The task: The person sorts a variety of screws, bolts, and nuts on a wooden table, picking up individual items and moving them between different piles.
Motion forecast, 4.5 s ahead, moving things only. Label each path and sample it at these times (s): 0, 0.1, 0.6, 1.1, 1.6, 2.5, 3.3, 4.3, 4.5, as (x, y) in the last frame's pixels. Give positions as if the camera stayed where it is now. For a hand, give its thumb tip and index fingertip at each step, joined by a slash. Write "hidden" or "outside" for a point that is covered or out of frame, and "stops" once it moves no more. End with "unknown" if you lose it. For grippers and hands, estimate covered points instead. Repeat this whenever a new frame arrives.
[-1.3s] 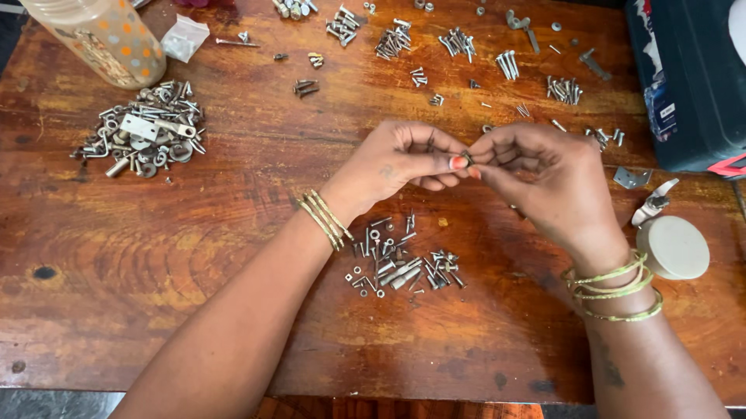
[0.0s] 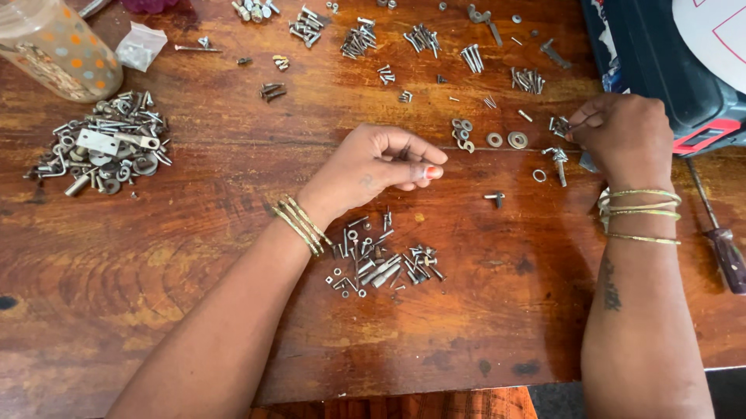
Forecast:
thin steel screw: (388, 219) (388, 219) (388, 219) (392, 220) (426, 167) hidden hidden (505, 81) (506, 81)
small silver screw: hidden hidden hidden hidden (416, 158) (409, 126) (418, 141) (429, 151) (431, 147)
left hand: (428, 171)/(440, 157) (427, 171)/(438, 159) (411, 169)/(423, 158) (407, 155)/(417, 146) (409, 161)/(421, 156) (407, 139)/(407, 139) (415, 154)/(411, 155) (423, 163)/(422, 161) (423, 160)/(420, 156)
right hand: (576, 133)/(578, 121) (576, 133)/(578, 123) (417, 220)/(407, 208) (402, 222)/(393, 209) (432, 174)/(429, 161) (413, 219)/(414, 206) (534, 92)/(536, 86) (509, 94)/(512, 80) (474, 127)/(467, 111)

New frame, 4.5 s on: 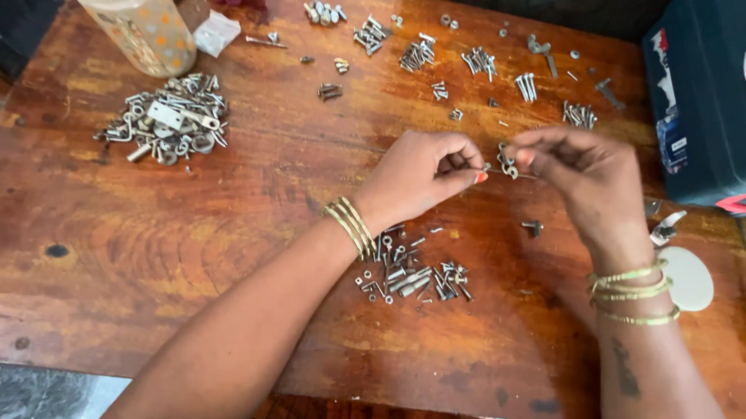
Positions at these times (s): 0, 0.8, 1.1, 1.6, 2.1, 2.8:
small silver screw: (486, 168) (490, 169) (492, 171) (493, 166) (495, 164) (630, 111)
left hand: (476, 179)/(473, 175) (482, 177)/(477, 165) (482, 178)/(477, 167) (481, 174)/(479, 165) (482, 170)/(484, 160) (479, 181)/(480, 172)
right hand: (533, 154)/(527, 138) (496, 185)/(498, 158) (495, 185)/(496, 160) (498, 177)/(497, 158) (504, 176)/(502, 156) (652, 102)/(659, 92)

